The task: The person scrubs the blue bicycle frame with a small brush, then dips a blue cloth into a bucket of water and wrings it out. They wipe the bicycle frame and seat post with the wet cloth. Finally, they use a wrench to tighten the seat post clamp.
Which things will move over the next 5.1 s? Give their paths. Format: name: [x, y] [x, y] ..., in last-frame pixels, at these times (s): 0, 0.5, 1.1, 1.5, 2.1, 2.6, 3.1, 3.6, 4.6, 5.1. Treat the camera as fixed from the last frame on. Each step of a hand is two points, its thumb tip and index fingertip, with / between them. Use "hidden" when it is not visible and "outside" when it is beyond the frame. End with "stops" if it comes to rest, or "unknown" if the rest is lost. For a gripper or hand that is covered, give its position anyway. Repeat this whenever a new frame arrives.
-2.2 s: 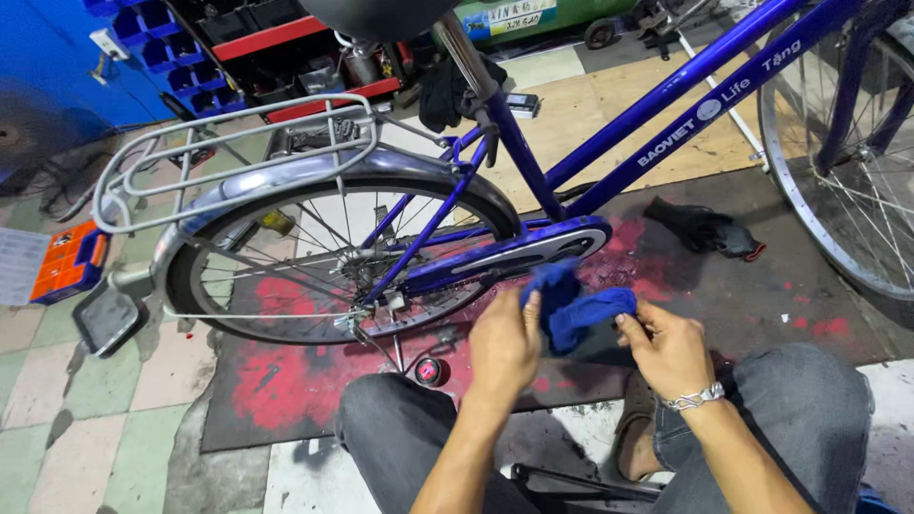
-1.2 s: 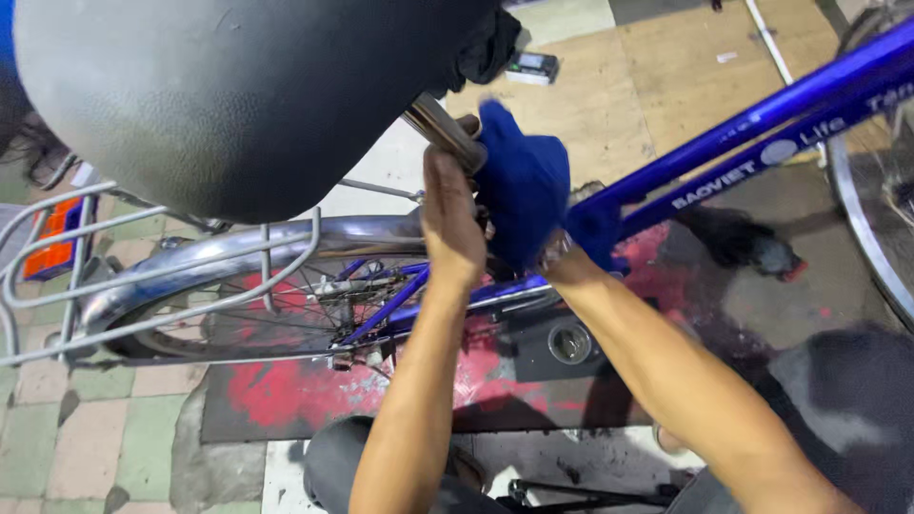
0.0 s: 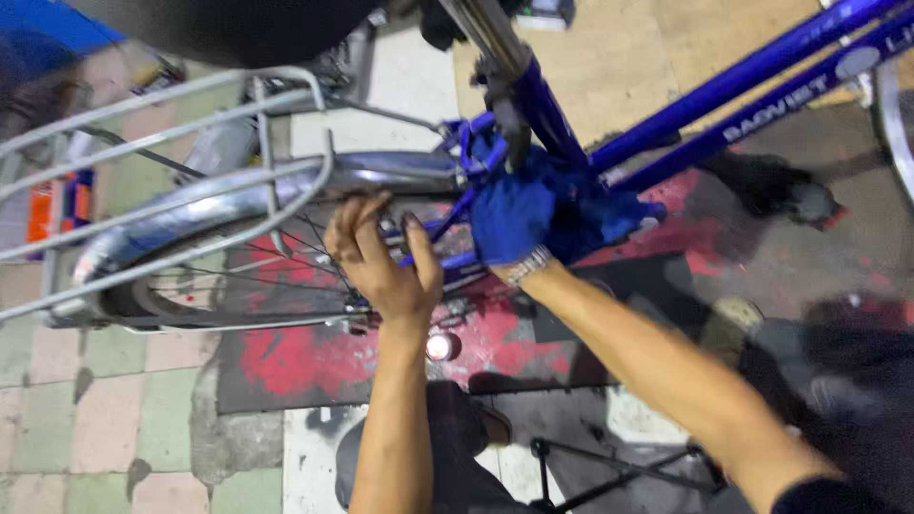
blue cloth: [550, 211] [574, 215] [549, 180] [561, 181] [572, 217] [533, 175] [530, 197] [530, 190] [539, 145] [536, 231]
left hand: [410, 218]/[387, 193] [393, 216]/[369, 190] [453, 236]/[444, 218] [473, 241]/[463, 223] [467, 246]/[465, 232] [478, 246]/[474, 234] [485, 249]/[482, 240] [486, 253]/[481, 242] [510, 251]/[503, 238] [485, 250]/[482, 238]
right hand: [468, 210]/[478, 184] [524, 205]/[539, 194] [516, 162]/[522, 153] [518, 153]/[529, 156] [591, 136]/[586, 89] [551, 110]/[521, 110] [521, 117]/[512, 135] [561, 144]/[548, 129] [531, 116]/[524, 127] [530, 203]/[529, 195]

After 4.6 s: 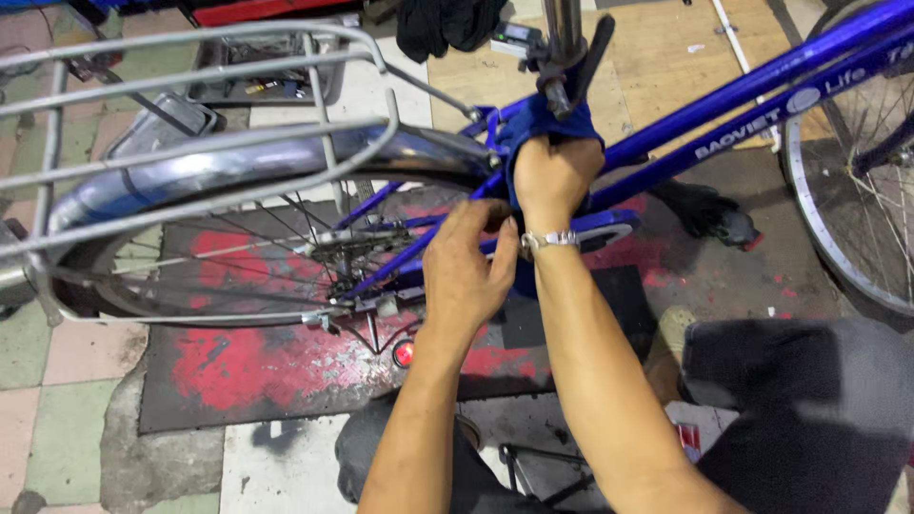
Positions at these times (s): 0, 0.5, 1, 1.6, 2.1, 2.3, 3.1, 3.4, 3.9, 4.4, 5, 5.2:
blue cloth: [540, 131] [527, 215] [537, 192] [543, 219] [496, 254] [458, 263] [422, 234] [440, 211] [563, 195] [549, 208] [599, 220] [637, 222]
left hand: [509, 221]/[502, 209] [482, 223]/[479, 211] [479, 213]/[474, 206] [454, 207]/[449, 200] [316, 213]/[312, 209] [355, 239]/[347, 237] [353, 265]/[335, 249] [404, 291]/[389, 281] [455, 291]/[436, 257] [526, 243]/[516, 235] [572, 247]/[554, 214] [567, 236]/[560, 213]
right hand: [535, 102]/[528, 113] [524, 188]/[523, 180] [512, 205]/[509, 201] [522, 220]/[525, 198] [479, 279]/[467, 256] [419, 286]/[410, 250] [454, 260]/[431, 227] [428, 266]/[400, 224] [578, 235]/[573, 193] [564, 239]/[561, 196] [628, 231]/[627, 235] [668, 220]/[669, 215]

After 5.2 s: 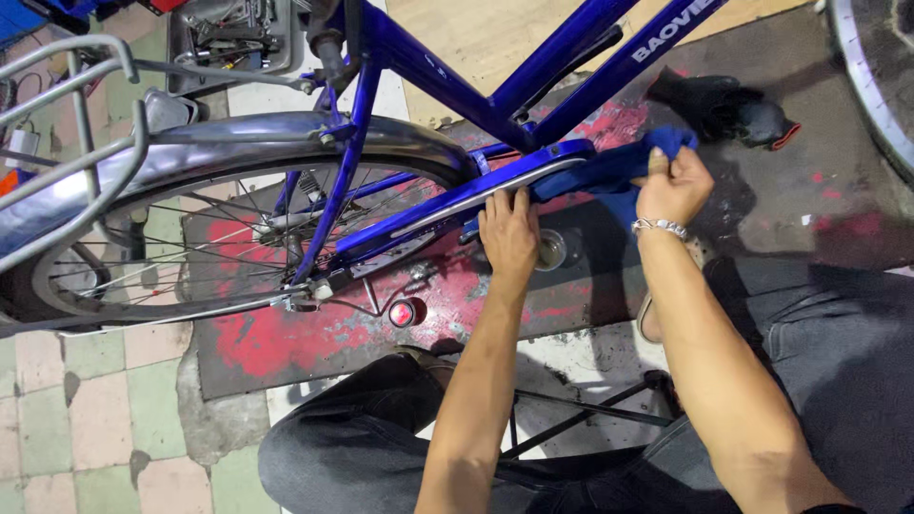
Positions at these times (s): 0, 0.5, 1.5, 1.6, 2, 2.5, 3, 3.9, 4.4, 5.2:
blue cloth: [614, 168] [545, 151] [607, 180] [574, 164] [345, 233] [396, 223] [388, 251] [523, 157] [424, 184] [540, 195]
left hand: [535, 205]/[522, 180] [518, 170]/[501, 138] [490, 177]/[476, 162] [456, 191]/[440, 172] [339, 311]/[336, 303] [353, 309]/[354, 301] [349, 318]/[350, 309] [363, 304]/[371, 297] [397, 305]/[401, 301] [479, 242]/[458, 223]
right hand: [655, 153]/[656, 146] [551, 158]/[571, 126] [566, 192]/[559, 182] [534, 191]/[539, 177] [343, 275]/[324, 246] [419, 242]/[368, 224] [408, 250]/[370, 217] [557, 163]/[545, 119] [422, 176]/[449, 130] [601, 208]/[606, 143]

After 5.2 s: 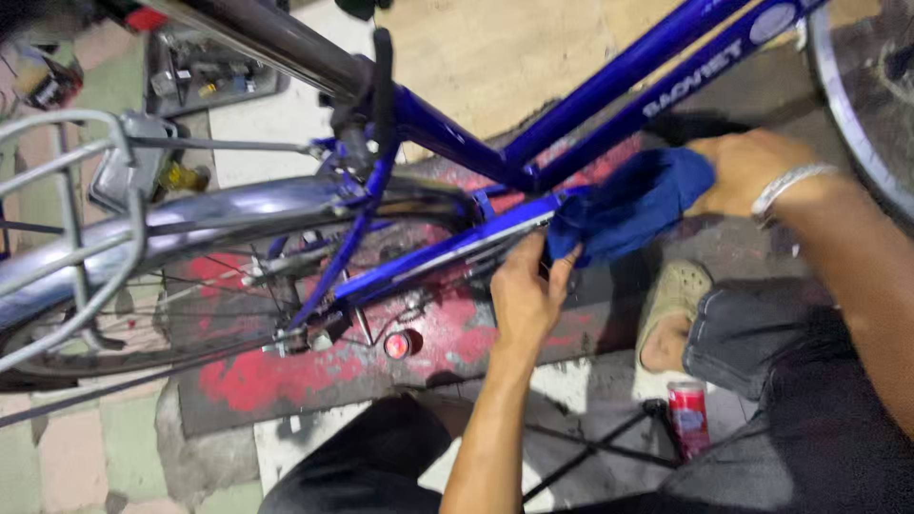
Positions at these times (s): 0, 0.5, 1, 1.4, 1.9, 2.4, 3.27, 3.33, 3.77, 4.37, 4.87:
blue cloth: [628, 203] [567, 210] [599, 214] [620, 213] [577, 235] [620, 300] [558, 240] [558, 229] [549, 200] outside outside
left hand: [572, 246]/[546, 226] [524, 235]/[506, 217] [539, 246]/[533, 252] [550, 220]/[530, 226] [473, 259]/[463, 253] [610, 329]/[606, 315] [513, 295]/[510, 278] [513, 293]/[510, 276] [547, 289]/[541, 269] [672, 75]/[651, 106] [720, 64]/[685, 107]
right hand: [685, 219]/[690, 155] [589, 218]/[597, 203] [611, 194]/[617, 177] [628, 204]/[646, 182] [618, 230]/[626, 217] [632, 353]/[617, 300] [563, 230]/[560, 187] [576, 235]/[570, 185] [567, 226]/[570, 156] outside outside

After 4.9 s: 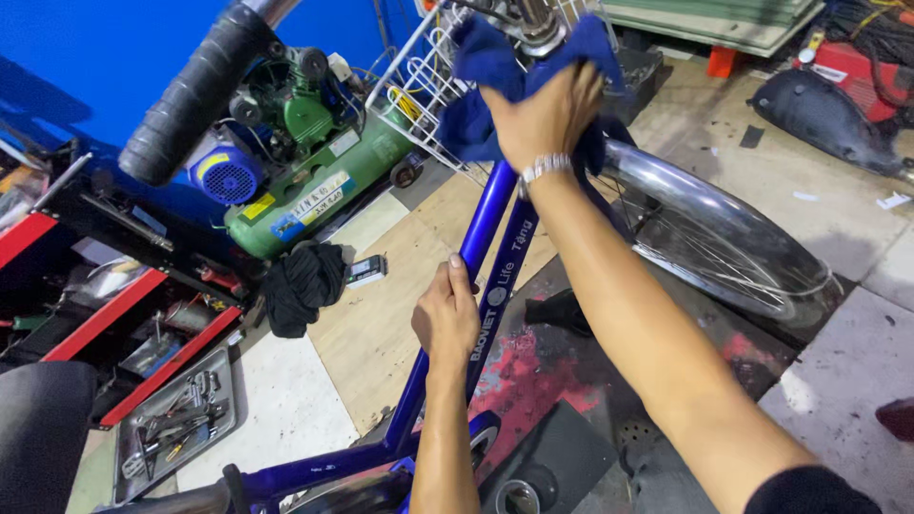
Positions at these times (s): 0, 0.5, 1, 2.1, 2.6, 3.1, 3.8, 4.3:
blue cloth: [507, 79] [517, 85] [560, 134] [549, 188] [469, 324] [526, 240] [516, 362] [480, 425]
left hand: [455, 257]/[468, 278] [456, 251]/[467, 271] [450, 249]/[458, 268] [442, 243]/[458, 249] [438, 257]/[438, 242] [427, 296]/[415, 280] [458, 276]/[442, 262] [372, 443]/[363, 429]
right hand: [488, 98]/[564, 62] [531, 66]/[531, 30] [570, 143]/[581, 118] [513, 230]/[525, 201] [482, 350]/[463, 342] [472, 273]/[488, 271] [504, 335]/[499, 312] [490, 383]/[473, 385]

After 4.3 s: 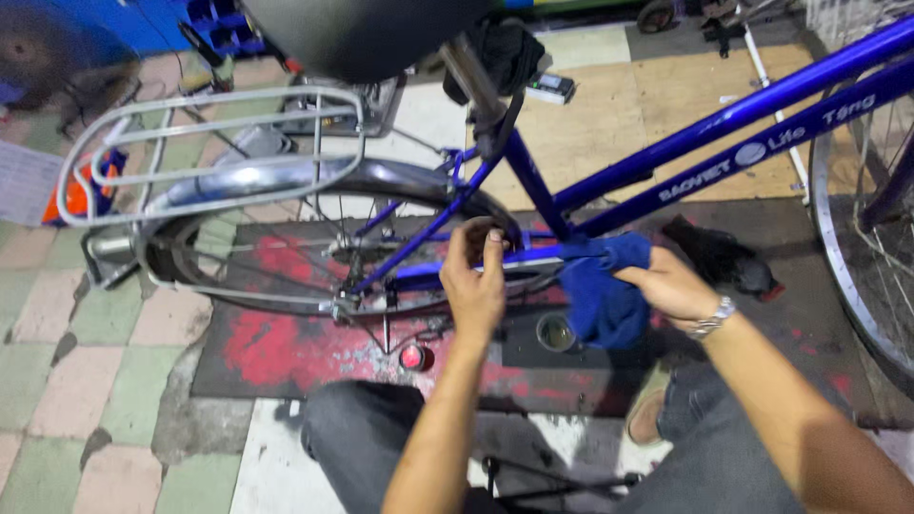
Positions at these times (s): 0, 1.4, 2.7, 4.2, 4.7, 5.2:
blue cloth: [606, 288] [244, 138] stops
black seat clamp lever: [507, 123] [485, 121] [475, 117] [457, 157] [466, 137] [491, 144]
left hand: [510, 239]/[501, 226] [450, 167]/[437, 141] [486, 178]/[477, 153] [446, 221]/[444, 196] [453, 232]/[445, 203] [434, 226]/[431, 204]
right hand: [613, 271]/[595, 263] [503, 135]/[526, 120] [537, 110]/[548, 153] [491, 154]/[476, 176] [459, 146]/[456, 158] [482, 178]/[485, 184]

